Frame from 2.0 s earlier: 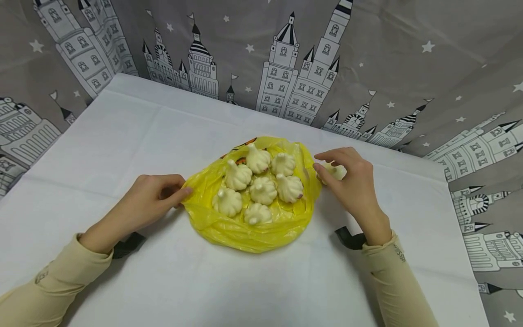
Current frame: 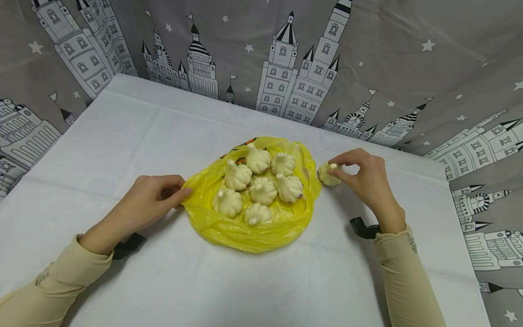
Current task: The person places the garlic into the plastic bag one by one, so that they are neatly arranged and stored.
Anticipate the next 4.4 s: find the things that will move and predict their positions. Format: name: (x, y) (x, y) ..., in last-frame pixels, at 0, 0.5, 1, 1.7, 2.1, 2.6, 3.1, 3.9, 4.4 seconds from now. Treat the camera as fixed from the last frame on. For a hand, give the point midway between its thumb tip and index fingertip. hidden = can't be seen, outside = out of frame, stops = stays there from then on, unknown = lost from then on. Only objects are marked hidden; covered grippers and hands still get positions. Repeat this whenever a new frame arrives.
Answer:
white garlic bulb: (329, 174) (331, 174) (322, 183) (300, 202) (292, 205) (285, 208) (283, 213) stops
right hand: (320, 167) (322, 164) (312, 174) (290, 193) (281, 196) (271, 199) (268, 203) (266, 207) (265, 203)

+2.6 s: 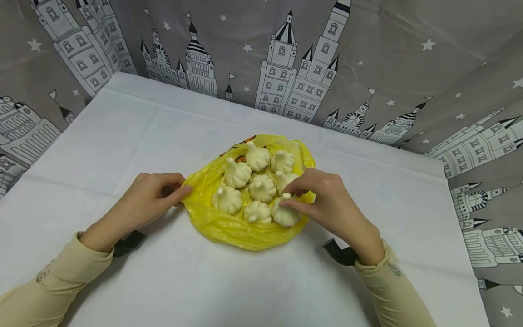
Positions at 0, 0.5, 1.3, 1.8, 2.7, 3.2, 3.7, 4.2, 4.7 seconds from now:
right hand: (273, 202) (270, 206) (267, 210) (267, 206) (306, 191) (319, 191) (342, 197) (361, 205) unknown

